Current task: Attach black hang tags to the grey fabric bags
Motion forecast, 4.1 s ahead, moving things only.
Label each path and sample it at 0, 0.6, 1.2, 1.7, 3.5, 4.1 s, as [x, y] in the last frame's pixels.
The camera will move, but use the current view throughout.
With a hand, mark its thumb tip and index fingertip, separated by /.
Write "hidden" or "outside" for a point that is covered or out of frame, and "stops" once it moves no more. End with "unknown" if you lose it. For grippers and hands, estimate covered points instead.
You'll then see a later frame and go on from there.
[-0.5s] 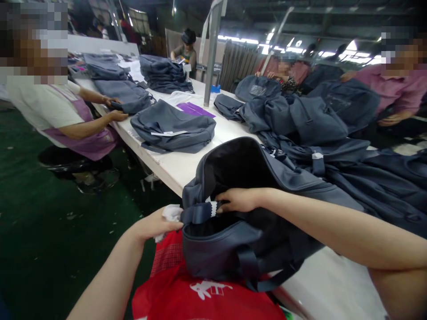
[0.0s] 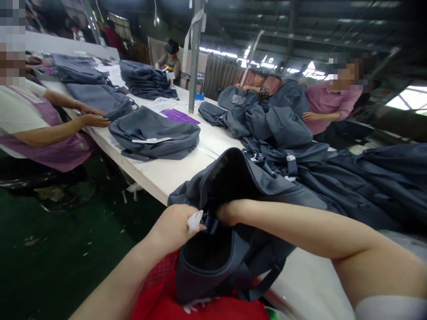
grey fabric bag: [240, 227] [252, 230] [252, 229] [245, 226] [260, 224] [296, 262]
bundled grey shoulder strap: [209, 222] [195, 227] hidden hidden hidden hidden
crumpled white cloth: [195, 221] [167, 225] [146, 227] [158, 228] [222, 271] [343, 254]
left hand: [202, 226]/[195, 227] [187, 231]/[188, 225] [169, 218]/[168, 220] [171, 224]/[172, 224] [226, 244]/[245, 238] [340, 226]/[334, 229]
right hand: [222, 223]/[218, 224] [198, 237]/[197, 234] [193, 236]/[197, 234] [177, 229]/[185, 231] [332, 265]/[317, 235] [324, 223]/[320, 195]

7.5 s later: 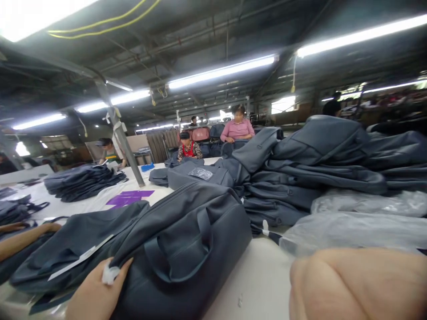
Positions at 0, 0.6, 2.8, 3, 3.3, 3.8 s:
black hang tag set: hidden hidden [309, 252] [297, 250] [282, 248] [262, 245]

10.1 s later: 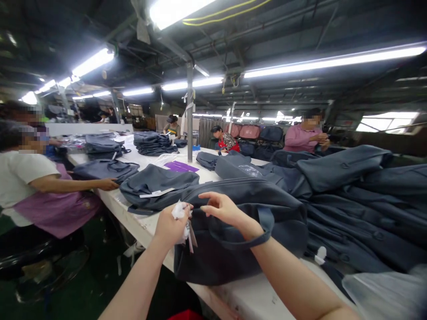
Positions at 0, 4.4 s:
crumpled white cloth: [179, 213] outside
black hang tag set: [191, 236] [222, 244]
left hand: [191, 207]/[192, 207] outside
right hand: [202, 208]/[198, 198] [249, 192]/[252, 165]

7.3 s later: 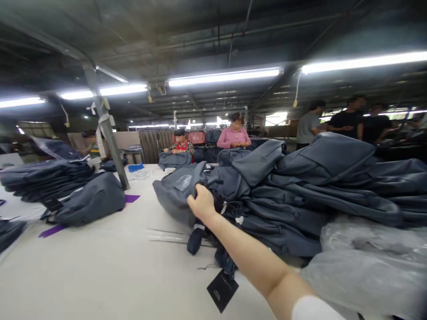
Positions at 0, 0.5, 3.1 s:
grey fabric bag: [181, 191] outside hidden

